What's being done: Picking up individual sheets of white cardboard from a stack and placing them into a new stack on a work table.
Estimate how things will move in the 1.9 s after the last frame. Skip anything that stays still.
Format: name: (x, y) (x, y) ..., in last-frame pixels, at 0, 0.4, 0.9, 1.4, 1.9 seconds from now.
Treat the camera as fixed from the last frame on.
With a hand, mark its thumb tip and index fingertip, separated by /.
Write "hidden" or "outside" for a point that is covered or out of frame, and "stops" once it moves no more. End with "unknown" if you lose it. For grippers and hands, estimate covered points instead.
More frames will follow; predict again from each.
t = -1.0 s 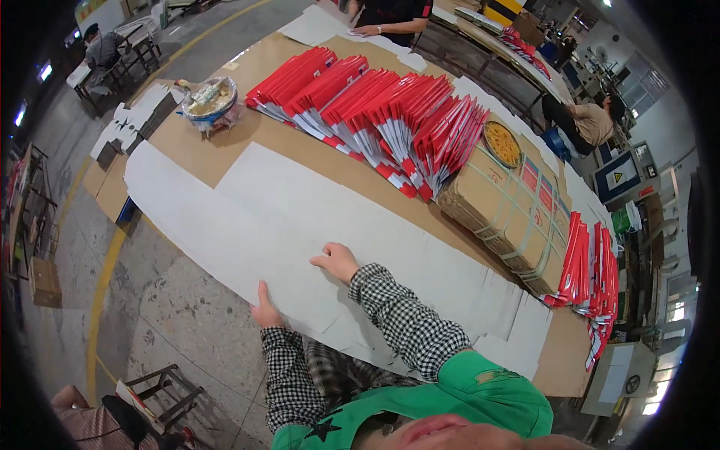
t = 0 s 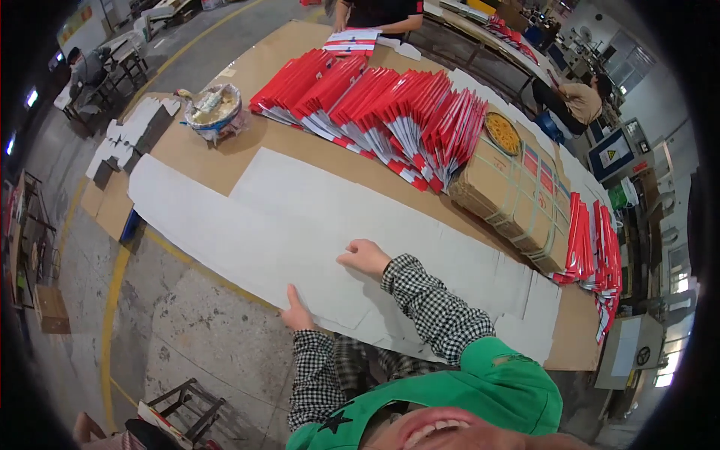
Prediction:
long white cardboard sheet: (304, 271) (310, 280) (316, 280) stops
left hand: (289, 285)/(284, 290) (298, 295)/(298, 306) (298, 294)/(297, 298) (297, 292)/(301, 295) (296, 297)/(307, 295)

